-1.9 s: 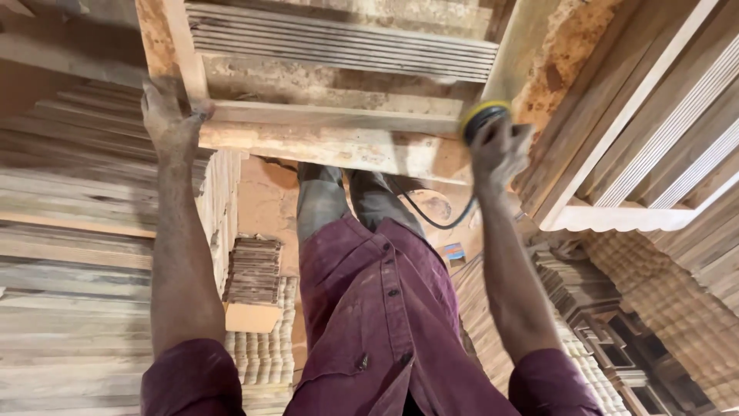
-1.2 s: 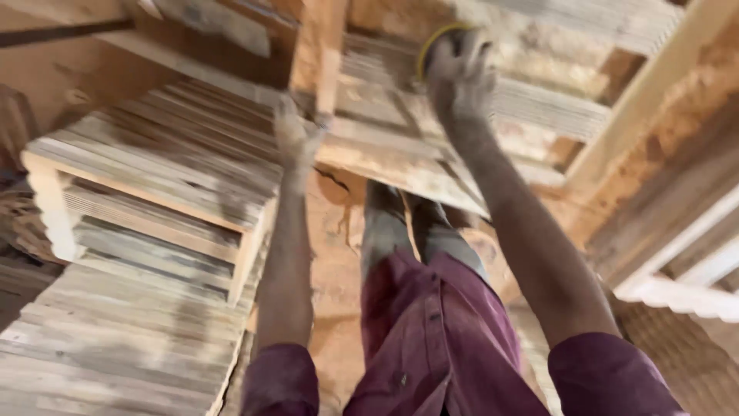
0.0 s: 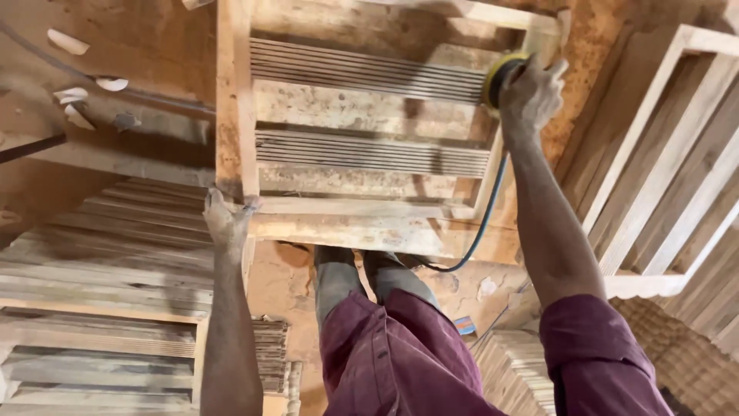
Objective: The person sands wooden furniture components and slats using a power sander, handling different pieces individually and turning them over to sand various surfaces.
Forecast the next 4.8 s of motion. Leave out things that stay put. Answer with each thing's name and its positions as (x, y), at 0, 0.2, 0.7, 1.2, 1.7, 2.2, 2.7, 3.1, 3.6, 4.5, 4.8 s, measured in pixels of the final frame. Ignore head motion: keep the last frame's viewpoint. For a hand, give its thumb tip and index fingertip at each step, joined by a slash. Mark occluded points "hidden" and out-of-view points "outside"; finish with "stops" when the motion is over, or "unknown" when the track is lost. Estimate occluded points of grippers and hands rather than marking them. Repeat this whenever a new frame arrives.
black and yellow power sander: (506, 81) (438, 66) (235, 32) (404, 72) (503, 94) (515, 111) (494, 123) (492, 131) (500, 129) (506, 128) (506, 129)
slatted wooden frame: (375, 110) (372, 110) (384, 96) (378, 97) (384, 67) stops
small white glue bottle: (563, 25) (563, 25) (563, 25) (563, 25) (563, 25) outside outside (249, 38) (237, 37) (235, 32) (255, 36)
left hand: (258, 196)/(234, 185) (259, 197)/(229, 182) (262, 195)/(220, 178) (255, 193)/(218, 178) (347, 136)/(343, 117) outside outside (260, 52)/(249, 44) (247, 48)/(239, 45) (245, 43)/(238, 46) (262, 48)/(255, 50)
right hand: (518, 69)/(533, 64) (440, 50)/(451, 45) (231, 36)/(227, 11) (407, 56)/(415, 49) (506, 91)/(524, 79) (495, 129)/(541, 110) (482, 139)/(521, 120) (481, 143)/(519, 131) (492, 140)/(529, 127) (497, 141)/(535, 125) (498, 142)/(535, 126)

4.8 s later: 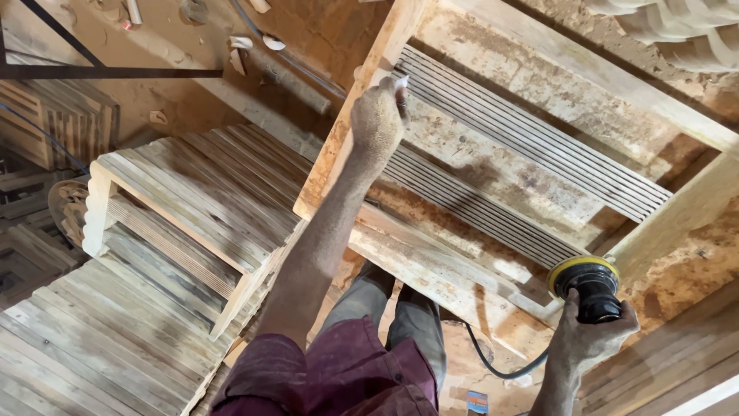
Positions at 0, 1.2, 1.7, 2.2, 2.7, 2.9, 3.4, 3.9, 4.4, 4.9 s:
black and yellow power sander: (588, 288) (428, 88) (450, 99) (479, 122) (614, 274) (557, 319) (485, 388) (488, 391) (530, 343) (580, 280)
slatted wooden frame: (514, 171) (514, 171) (477, 159) (458, 162) (490, 164) (490, 164) (503, 156) (521, 273) (487, 155) (501, 157)
small white glue bottle: (400, 83) (405, 113) (413, 110) (385, 100) (527, 148) (665, 202) outside stops
left hand: (400, 94)/(394, 92) (383, 118)/(375, 109) (386, 122)/(380, 107) (368, 106)/(363, 100) (528, 161)/(524, 148) (669, 224)/(673, 211) (444, 266)/(467, 253) (504, 321)/(520, 284) (597, 80)/(598, 76) (580, 137)/(608, 73)
right hand: (571, 294)/(621, 306) (427, 107)/(442, 72) (439, 112)/(456, 81) (470, 138)/(495, 107) (599, 279)/(658, 282) (541, 325)/(598, 341) (473, 385)/(515, 407) (472, 392)/(498, 409) (510, 345)/(549, 361) (565, 281)/(601, 282)

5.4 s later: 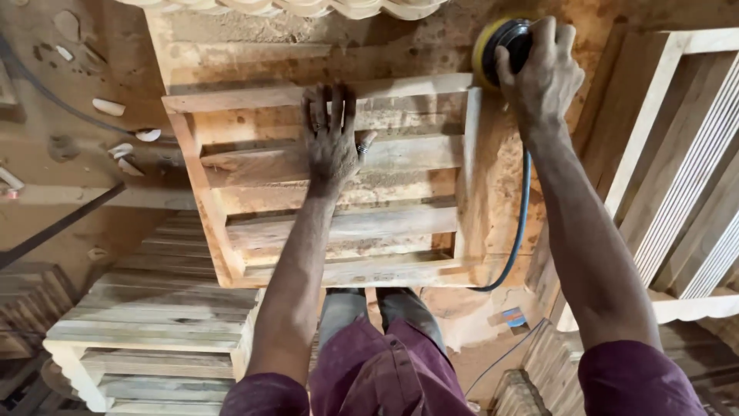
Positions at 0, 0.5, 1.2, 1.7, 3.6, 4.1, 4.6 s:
black and yellow power sander: (506, 50) (475, 46) (478, 155) (489, 160) (486, 244) (498, 241) (466, 187)
slatted wooden frame: (335, 187) (330, 188) (342, 178) (330, 182) hidden hidden (313, 178)
left hand: (378, 131)/(347, 90) (371, 123)/(345, 85) (375, 119)/(350, 80) (364, 110)/(343, 74) unknown
right hand: (500, 59)/(535, 36) (467, 53)/(498, 33) (470, 169)/(495, 149) (483, 167)/(509, 153) (474, 252)/(492, 246) (491, 248)/(511, 238) (461, 194)/(489, 176)

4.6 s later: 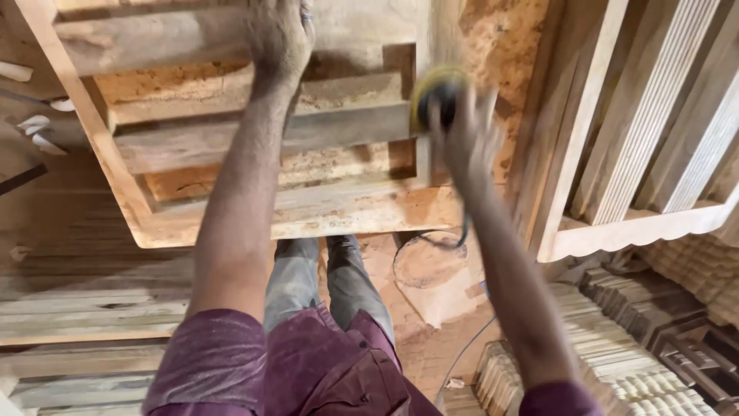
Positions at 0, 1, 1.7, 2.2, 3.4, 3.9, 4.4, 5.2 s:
black and yellow power sander: (441, 99) outside outside (168, 107) (149, 169) (185, 221) (212, 168) (270, 215)
slatted wooden frame: (260, 87) (264, 103) (257, 95) (259, 106) (274, 127) (268, 130) (240, 94) (234, 102)
left hand: outside (127, 131)/(82, 140) (157, 165)/(136, 173) (173, 172)/(154, 167) (269, 208)/(249, 222) (263, 213)/(250, 217) (246, 233)/(241, 227) (190, 200)/(155, 200)
right hand: (436, 109)/(467, 84) outside outside (169, 112)/(171, 101) (147, 174)/(137, 165) (191, 232)/(180, 228) (214, 181)/(209, 172) (276, 227)/(267, 223)

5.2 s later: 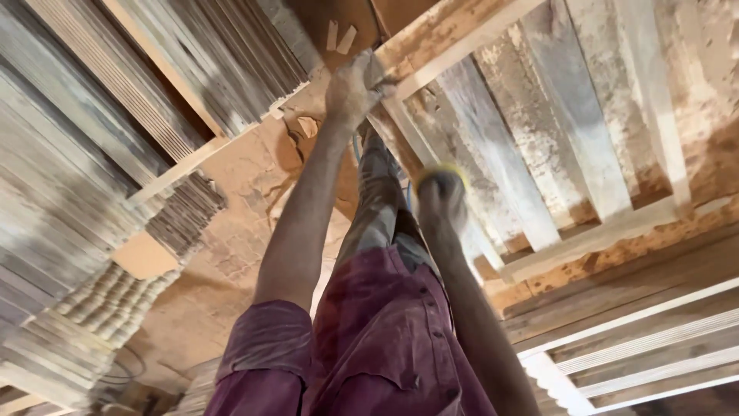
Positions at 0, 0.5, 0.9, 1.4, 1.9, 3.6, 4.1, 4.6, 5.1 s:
black and yellow power sander: (440, 185) (462, 172) (487, 233) (457, 201) (484, 258) (482, 42) (526, 105) (531, 225) (474, 99)
slatted wooden frame: (543, 133) (520, 136) (518, 143) (515, 153) (512, 153) (491, 129) (495, 82) (512, 115) (565, 139)
left hand: (395, 94)/(366, 52) (371, 74)/(356, 47) unknown
right hand: (429, 194)/(430, 185) (449, 186)/(457, 184) (490, 236)/(493, 234) (458, 202)/(469, 202) (489, 261)/(491, 265) (451, 76)/(457, 76) (549, 113)/(544, 114) (562, 218)/(573, 226) (470, 96)/(482, 82)

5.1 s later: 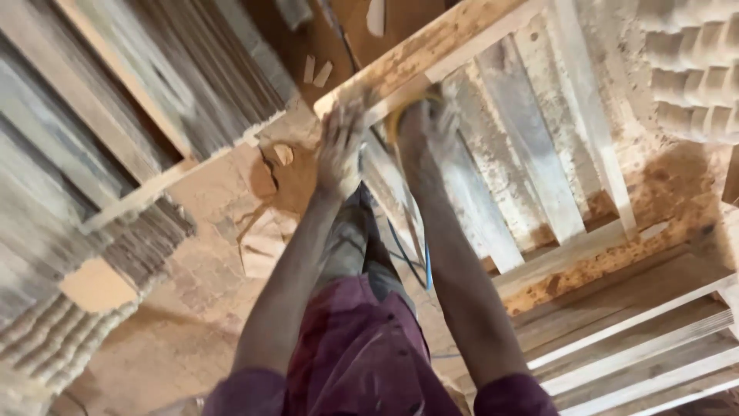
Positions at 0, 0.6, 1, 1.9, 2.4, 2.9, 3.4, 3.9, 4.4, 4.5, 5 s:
black and yellow power sander: (413, 121) (501, 49) (550, 185) (528, 142) outside (559, 221) (429, 329) (506, 216) (505, 239) (487, 214) (451, 190)
slatted wooden frame: (508, 162) (491, 152) (495, 144) (504, 131) (514, 128) (492, 125) (543, 244) (660, 381) (637, 372) (630, 362) (578, 318)
left hand: (362, 140)/(360, 106) (427, 91)/(440, 46) (472, 81)/(486, 31) (472, 72)/(474, 9) (426, 129)/(432, 95) (387, 156)/(398, 145) (459, 254)/(466, 242) (579, 330)/(567, 303) (560, 315)/(556, 289) (564, 316)/(558, 290) (567, 320)/(569, 281)
right hand: (410, 118)/(420, 103) (507, 40)/(521, 37) (561, 182)/(573, 187) (534, 141)/(538, 147) outside (547, 218)/(576, 226) (423, 320)/(431, 339) (499, 210)/(512, 225) (508, 221)/(515, 235) (483, 199)/(493, 211) (437, 175)/(458, 180)

